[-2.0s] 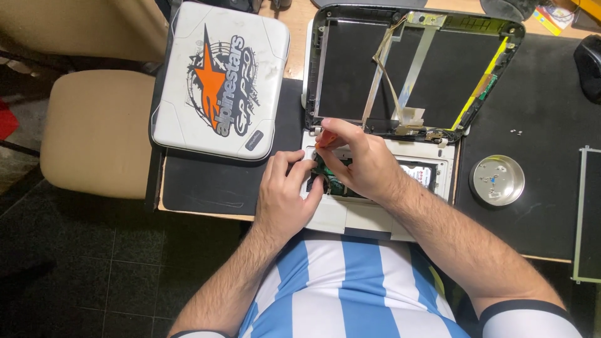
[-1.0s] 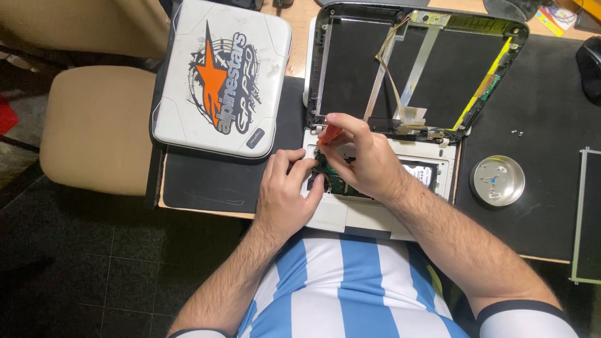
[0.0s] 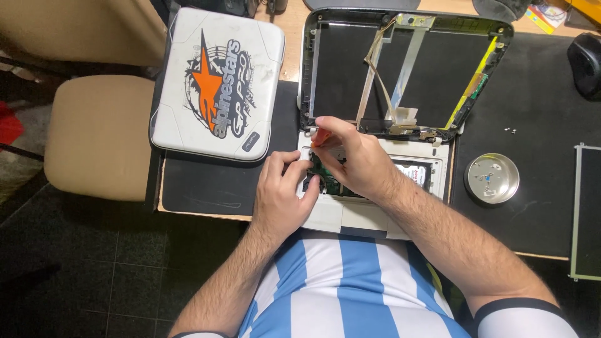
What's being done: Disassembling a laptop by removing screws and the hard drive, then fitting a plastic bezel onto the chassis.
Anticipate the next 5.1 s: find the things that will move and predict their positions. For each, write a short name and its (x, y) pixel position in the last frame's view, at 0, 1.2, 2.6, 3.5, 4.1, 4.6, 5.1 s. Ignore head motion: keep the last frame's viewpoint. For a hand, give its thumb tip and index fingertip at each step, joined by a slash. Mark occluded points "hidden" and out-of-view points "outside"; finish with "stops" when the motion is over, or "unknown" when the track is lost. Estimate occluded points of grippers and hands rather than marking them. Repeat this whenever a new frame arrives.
orange and red screwdriver: (320, 138) (305, 146) stops
right hand: (321, 147)/(319, 120) (307, 147)/(297, 136) (301, 151)/(307, 140) (301, 148)/(302, 140) (304, 147)/(301, 138) (304, 150)/(308, 140) (301, 153)/(304, 141)

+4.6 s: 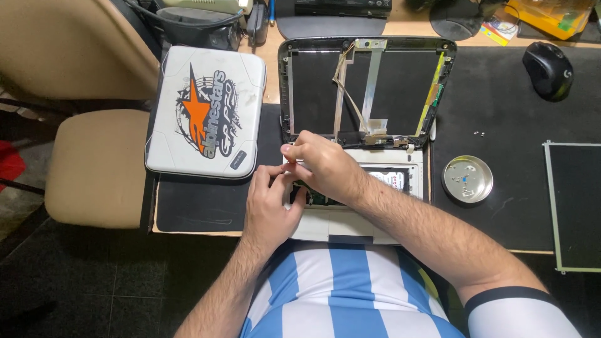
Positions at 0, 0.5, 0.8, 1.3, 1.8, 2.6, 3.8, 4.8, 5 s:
orange and red screwdriver: (291, 161) (291, 163) (293, 161) (289, 162) (292, 158) (282, 175) (520, 172) (520, 172) (525, 176)
right hand: (287, 165)/(289, 155) (284, 168)/(284, 156) (286, 163)/(290, 156) (286, 165)/(285, 157) (288, 164)/(290, 152) (287, 172)/(271, 162) (505, 173)/(548, 158) (501, 174)/(550, 158) (503, 178)/(552, 162)

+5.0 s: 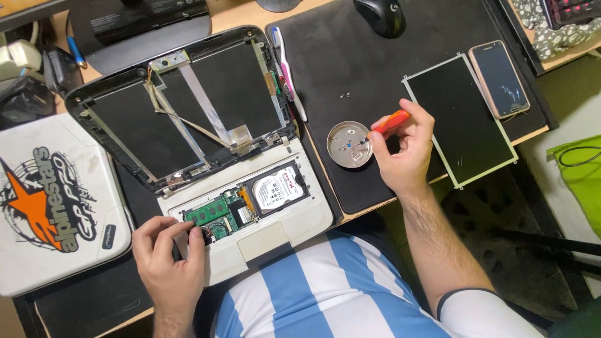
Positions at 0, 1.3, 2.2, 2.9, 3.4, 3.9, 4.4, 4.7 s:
orange and red screwdriver: (388, 125) (383, 131) (394, 125) (385, 127) (395, 129) (255, 201) (263, 211) (260, 215)
left hand: (193, 228)/(188, 224) (194, 228)/(189, 224) (175, 214)/(176, 216) (181, 217)/(183, 228) (174, 243)/(178, 260) (234, 238)/(222, 231) (236, 236)/(235, 236) (236, 236)/(235, 237)
right hand: (374, 133)/(400, 104) (372, 137)/(392, 111) (380, 132)/(411, 105) (374, 132)/(402, 110) (380, 131)/(417, 106) (250, 213)/(256, 179) (258, 223)/(266, 185) (258, 227)/(267, 191)

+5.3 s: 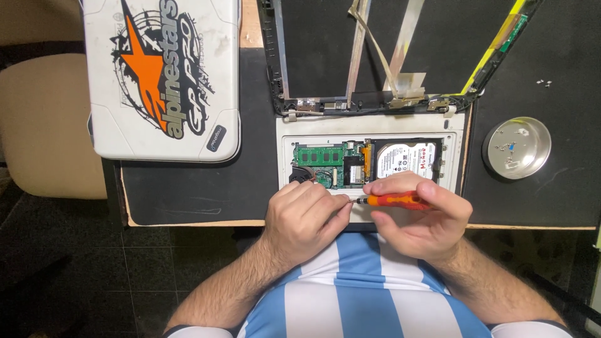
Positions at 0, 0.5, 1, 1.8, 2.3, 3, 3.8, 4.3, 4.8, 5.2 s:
orange and red screwdriver: (393, 200) (389, 203) (423, 151) (401, 138) (403, 135) (395, 140) (378, 147) (382, 136) stops
right hand: (370, 211)/(422, 186) (370, 212)/(429, 200) (400, 155)/(460, 142) (382, 141)/(427, 120) (389, 138)/(433, 116) (378, 141)/(417, 120) (371, 145)/(379, 140) (370, 136)/(383, 127) (374, 139)/(391, 132) (374, 142)/(387, 135)

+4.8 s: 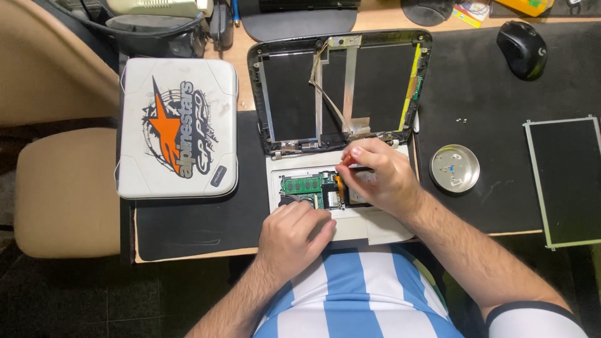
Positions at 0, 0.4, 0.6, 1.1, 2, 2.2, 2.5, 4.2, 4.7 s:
orange and red screwdriver: (348, 160) (346, 162) (341, 165) (340, 163) (348, 161) (349, 161) (348, 164) (440, 222) (444, 221)
right hand: (341, 164)/(348, 154) (341, 167)/(346, 156) (337, 169)/(336, 156) (337, 166)/(339, 157) (344, 165)/(346, 152) (345, 167)/(346, 154) (343, 167)/(346, 156) (428, 222)/(435, 194) (434, 222)/(439, 192)

